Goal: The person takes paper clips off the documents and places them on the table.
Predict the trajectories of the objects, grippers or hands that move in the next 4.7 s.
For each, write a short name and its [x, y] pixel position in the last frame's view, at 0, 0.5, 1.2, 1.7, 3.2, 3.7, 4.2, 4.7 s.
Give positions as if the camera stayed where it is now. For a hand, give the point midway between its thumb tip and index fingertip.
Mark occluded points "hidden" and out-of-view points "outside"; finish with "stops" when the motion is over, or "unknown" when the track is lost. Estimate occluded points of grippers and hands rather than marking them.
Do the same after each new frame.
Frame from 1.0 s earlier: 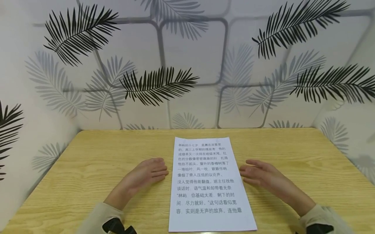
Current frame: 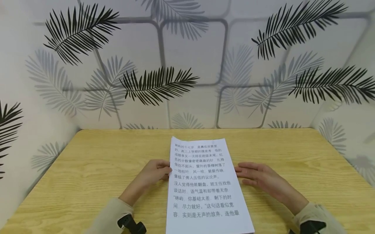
printed white paper documents: [205, 181] [202, 181] [206, 159] [207, 166] [215, 184] [217, 186] [218, 187] [218, 190]
small pale paper clip: [213, 142] [213, 143] [219, 106] [228, 106] [241, 131] [242, 132] [242, 133] hidden
left hand: [175, 163] [174, 160] [173, 150] [171, 157] [178, 171] [178, 172] stops
right hand: [237, 163] [237, 163] [244, 136] [245, 112] [239, 127] [236, 126] [239, 129] [244, 136]

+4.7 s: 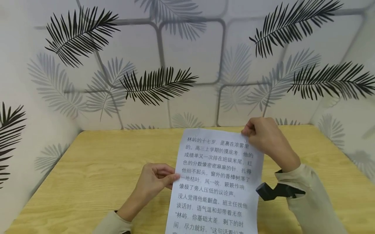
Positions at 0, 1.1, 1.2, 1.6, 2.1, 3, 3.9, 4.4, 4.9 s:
printed white paper documents: [219, 187] [213, 180] [212, 180] [211, 177] stops
small pale paper clip: hidden [259, 124] [261, 124] [278, 139] [283, 156] hidden [278, 168] stops
left hand: [181, 172] [177, 167] [176, 167] [175, 165] [175, 164] [175, 165] [176, 165] stops
right hand: [243, 133] [257, 117] [260, 119] [274, 131] [276, 147] unknown

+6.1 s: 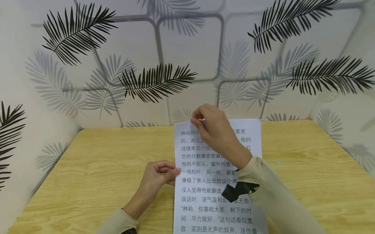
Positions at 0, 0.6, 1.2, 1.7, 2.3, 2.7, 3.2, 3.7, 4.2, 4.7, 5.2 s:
printed white paper documents: [219, 178] [219, 177] [219, 179] [219, 180] [219, 181] [217, 180] [212, 174] [211, 172] stops
small pale paper clip: [193, 125] [191, 126] [191, 126] [197, 121] [204, 115] [208, 111] [233, 107] [258, 113] [278, 129] [288, 151] [285, 158]
left hand: [182, 166] [182, 166] [182, 167] [182, 167] [181, 167] [180, 167] [177, 163] [175, 162] stops
right hand: [193, 120] [190, 120] [191, 121] [193, 122] [196, 122] [210, 107] [232, 103] [256, 108] [273, 121] [281, 143] [281, 151]

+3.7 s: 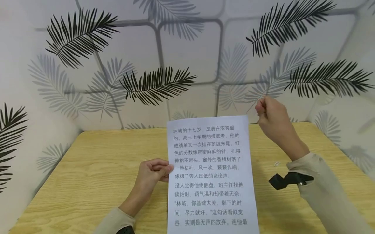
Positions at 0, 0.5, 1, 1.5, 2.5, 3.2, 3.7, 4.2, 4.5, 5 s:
small pale paper clip: [257, 115] [276, 131] [286, 152] [284, 160] [284, 163] [283, 165] stops
right hand: [254, 110] [272, 123] [280, 144] [280, 152] [280, 155] [280, 158] [280, 159] [280, 159] [280, 160] [278, 157]

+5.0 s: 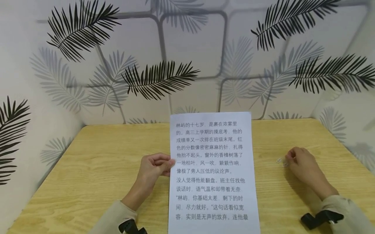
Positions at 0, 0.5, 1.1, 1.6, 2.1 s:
printed white paper documents: [213, 169] [212, 170] [213, 171] [214, 175] [213, 180]
left hand: [176, 158] [177, 158] [177, 157] [180, 161] [181, 164]
right hand: [280, 153] [256, 151] [245, 165] [243, 166] [241, 170]

